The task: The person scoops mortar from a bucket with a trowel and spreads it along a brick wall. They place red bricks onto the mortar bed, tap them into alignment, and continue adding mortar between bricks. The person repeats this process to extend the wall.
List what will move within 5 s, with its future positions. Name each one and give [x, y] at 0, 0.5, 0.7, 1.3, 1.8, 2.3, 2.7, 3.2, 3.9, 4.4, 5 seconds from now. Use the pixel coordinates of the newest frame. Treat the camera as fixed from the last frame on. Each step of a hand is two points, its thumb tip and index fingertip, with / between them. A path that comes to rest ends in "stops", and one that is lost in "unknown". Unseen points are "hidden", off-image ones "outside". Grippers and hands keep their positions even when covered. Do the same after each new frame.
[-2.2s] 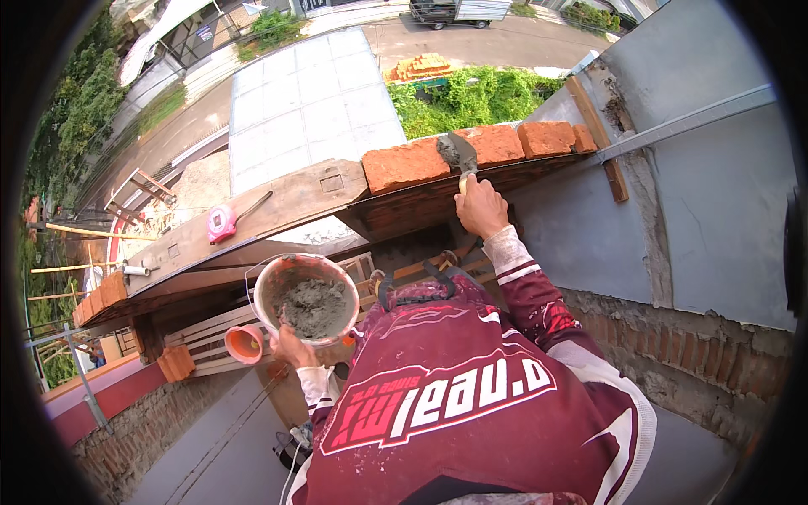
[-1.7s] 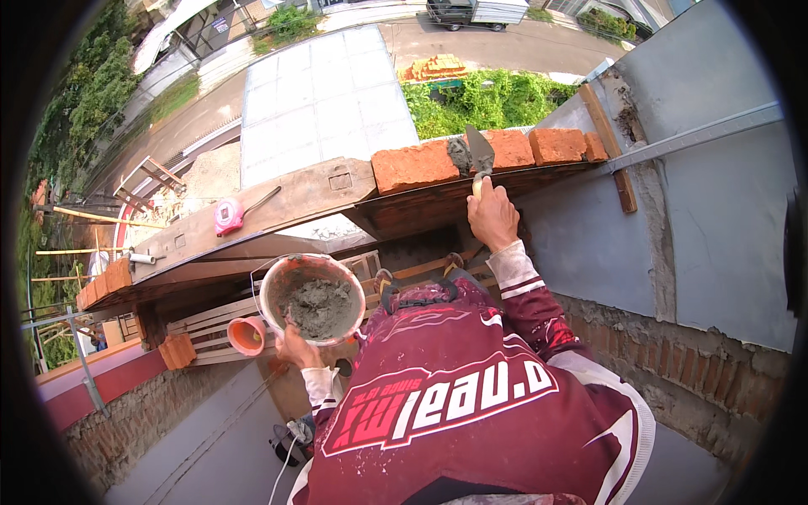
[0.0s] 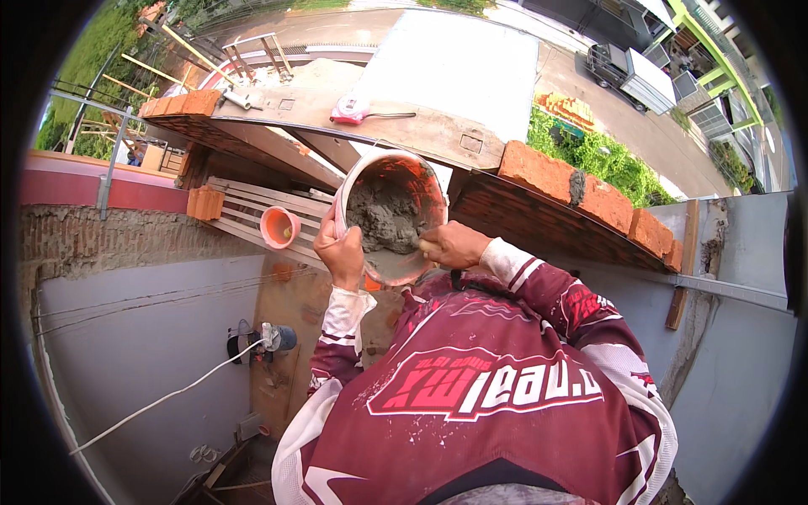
pink mortar bucket: [391, 216] [396, 210] [402, 211] [403, 210] [403, 209] [406, 210] [404, 208] [407, 217] [387, 236] stops
steel trowel with wooden handle: [410, 237] [434, 197] [426, 242] [447, 206] [438, 209] [424, 231] [448, 208] [462, 236] [654, 243] [653, 237] [651, 236]
left hand: [353, 230]/[354, 225] [369, 219]/[367, 227] [368, 221]/[365, 231] [376, 220]/[374, 227] [370, 222]/[363, 235] [366, 223]/[365, 229] [377, 217]/[372, 228] [365, 237]/[364, 229] [360, 238]/[358, 241] stops
right hand: [425, 248]/[425, 246] [465, 221]/[464, 209] [442, 250]/[447, 250] [469, 226]/[471, 221] [474, 226]/[462, 211] [462, 248]/[458, 236] [475, 228]/[485, 227] [498, 258]/[494, 261] [650, 267]/[650, 270] [640, 257]/[647, 259] [635, 258]/[640, 261]

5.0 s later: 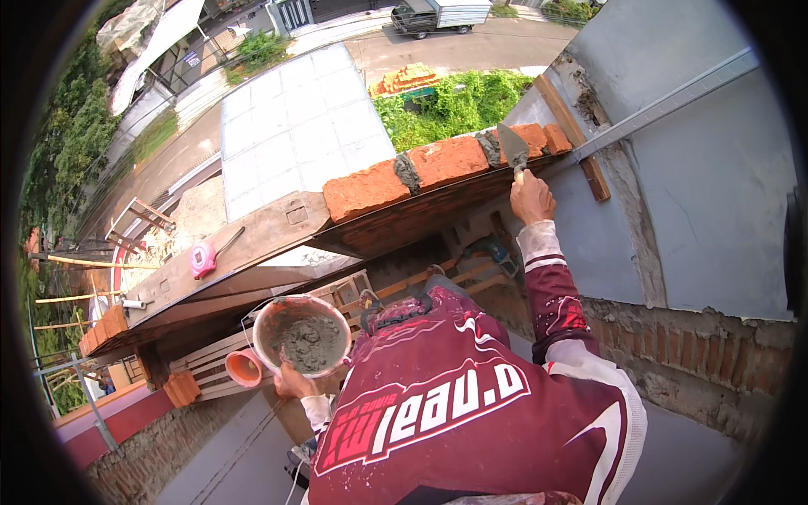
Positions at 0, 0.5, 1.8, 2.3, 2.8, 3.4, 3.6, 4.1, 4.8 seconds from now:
pink mortar bucket: [302, 337] [303, 331] [297, 311] [293, 317] [294, 313] [292, 317] [298, 313] [298, 310] [305, 319]
steel trowel with wooden handle: [516, 153] [501, 165] [312, 305] [317, 330] [331, 306] [324, 275] [335, 326] [327, 265] [384, 251]
left hand: [284, 352]/[284, 354] [285, 346]/[280, 346] [278, 341]/[277, 342] [274, 350]/[274, 351] [283, 335]/[284, 348] [282, 338]/[284, 353] [280, 338]/[281, 346] [286, 331]/[287, 346] [289, 352]/[284, 347]
right hand: [516, 183]/[524, 181] [511, 185]/[514, 193] [342, 306]/[343, 297] [342, 327]/[335, 317] [347, 304]/[359, 296] [354, 278]/[362, 270] [355, 317]/[361, 314] [362, 268]/[367, 259] [424, 255]/[422, 251]

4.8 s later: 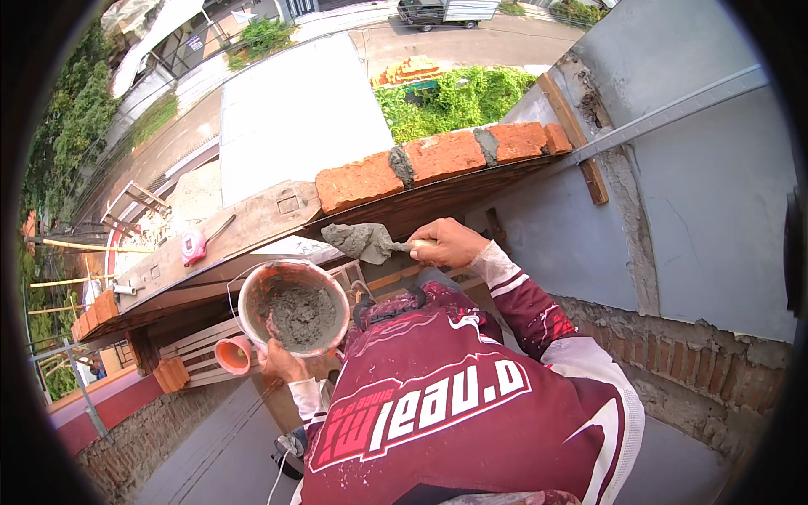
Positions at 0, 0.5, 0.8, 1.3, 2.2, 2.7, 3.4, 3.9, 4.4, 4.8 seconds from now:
pink mortar bucket: [294, 308] [294, 314] [302, 305] [307, 302] [298, 313] [303, 307] [331, 304] [310, 300] [308, 303] [334, 262]
steel trowel with wooden handle: [376, 244] [580, 157] [577, 146] [375, 243] [436, 208] [576, 150] [557, 158] [556, 154] [558, 157] [393, 230]
left hand: [276, 340]/[271, 335] [276, 341]/[270, 335] [282, 338]/[276, 336] [287, 327]/[283, 325] [280, 346]/[276, 343] [280, 339]/[274, 332] [309, 341]/[306, 340] [290, 336]/[286, 338] [284, 335]/[280, 333] [295, 293]/[279, 266]
right hand: [416, 251]/[415, 246] [589, 175]/[593, 178] [580, 166]/[581, 166] [418, 254]/[415, 238] [476, 226]/[470, 224] [579, 175]/[583, 178] [563, 171]/[552, 177] [559, 165]/[558, 172] [560, 175]/[556, 182] [434, 257]/[429, 243]

